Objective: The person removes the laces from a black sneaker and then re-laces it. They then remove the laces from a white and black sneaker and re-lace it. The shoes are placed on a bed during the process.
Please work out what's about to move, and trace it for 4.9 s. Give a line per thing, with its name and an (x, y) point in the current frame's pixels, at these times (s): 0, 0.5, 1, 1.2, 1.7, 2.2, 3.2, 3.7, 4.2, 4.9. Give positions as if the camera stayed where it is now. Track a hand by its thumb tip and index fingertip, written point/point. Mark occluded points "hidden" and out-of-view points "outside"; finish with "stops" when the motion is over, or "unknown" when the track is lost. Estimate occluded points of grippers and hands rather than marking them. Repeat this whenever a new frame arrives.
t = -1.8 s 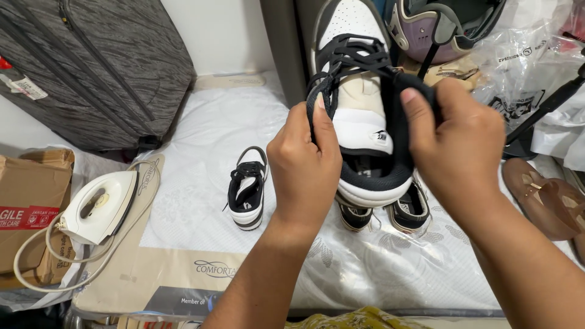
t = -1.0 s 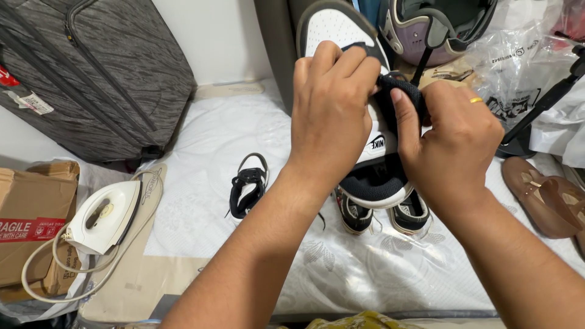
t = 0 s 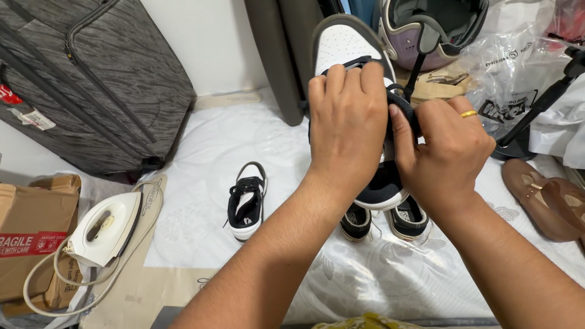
white and black Nike sneaker: (370, 110) (364, 113) (379, 100) (386, 92) (378, 86) (380, 89) (386, 86) (389, 98) (409, 99) (392, 102)
black shoelace: (358, 64) (354, 82) (358, 82) (377, 57) (367, 57) (369, 65) (376, 50) (378, 55) (402, 38) (367, 50)
left hand: (378, 99)/(376, 87) (323, 120)/(325, 117) (279, 126)/(260, 105) (381, 100)/(379, 85) (395, 95)/(395, 96) (347, 111)/(344, 117) (373, 94)/(347, 114) (379, 89)/(362, 121) (332, 69)/(339, 126) (348, 70)/(348, 114)
right hand: (395, 110)/(419, 130) (408, 103)/(430, 130) (421, 97)/(441, 123) (416, 93)/(436, 117) (415, 91)/(440, 115) (433, 89)/(452, 110) (437, 90)/(451, 113) (393, 72)/(399, 70) (482, 8)/(469, 19) (370, 78)/(376, 70)

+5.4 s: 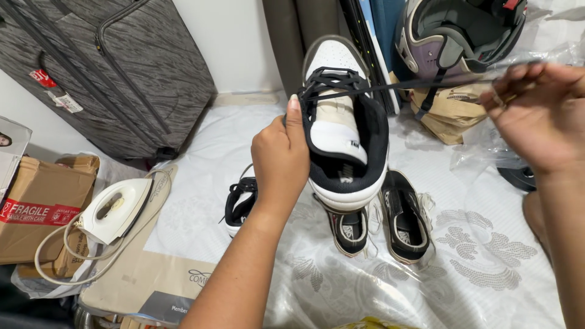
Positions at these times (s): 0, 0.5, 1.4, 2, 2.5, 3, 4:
white and black Nike sneaker: (343, 123) (345, 119) (274, 114) (333, 116) (351, 125) (362, 119) (390, 114)
black shoelace: (356, 88) (337, 92) (273, 86) (326, 86) (360, 91) (350, 84) (362, 89)
left hand: (295, 101)/(301, 135) (324, 120)/(314, 144) (244, 114)/(246, 137) (291, 114)/(301, 138) (347, 96)/(351, 89) (319, 97)/(320, 98) (255, 107)/(252, 110)
right hand: (539, 60)/(535, 69) (341, 127)/(341, 112) (446, 111)/(450, 99) (374, 98)/(379, 103) (374, 102)/(385, 109) (399, 93)/(408, 103) (428, 93)/(434, 106)

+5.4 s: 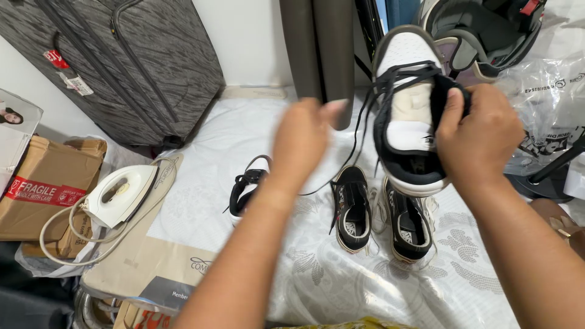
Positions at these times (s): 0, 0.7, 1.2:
white and black Nike sneaker: (411, 111) (369, 122) (379, 129)
black shoelace: (388, 82) (364, 92) (368, 95)
left hand: (336, 107)/(317, 125) (355, 106)/(346, 126) (371, 110)/(357, 128)
right hand: (454, 93)/(463, 107) (399, 117)/(401, 88) (375, 108)/(381, 90)

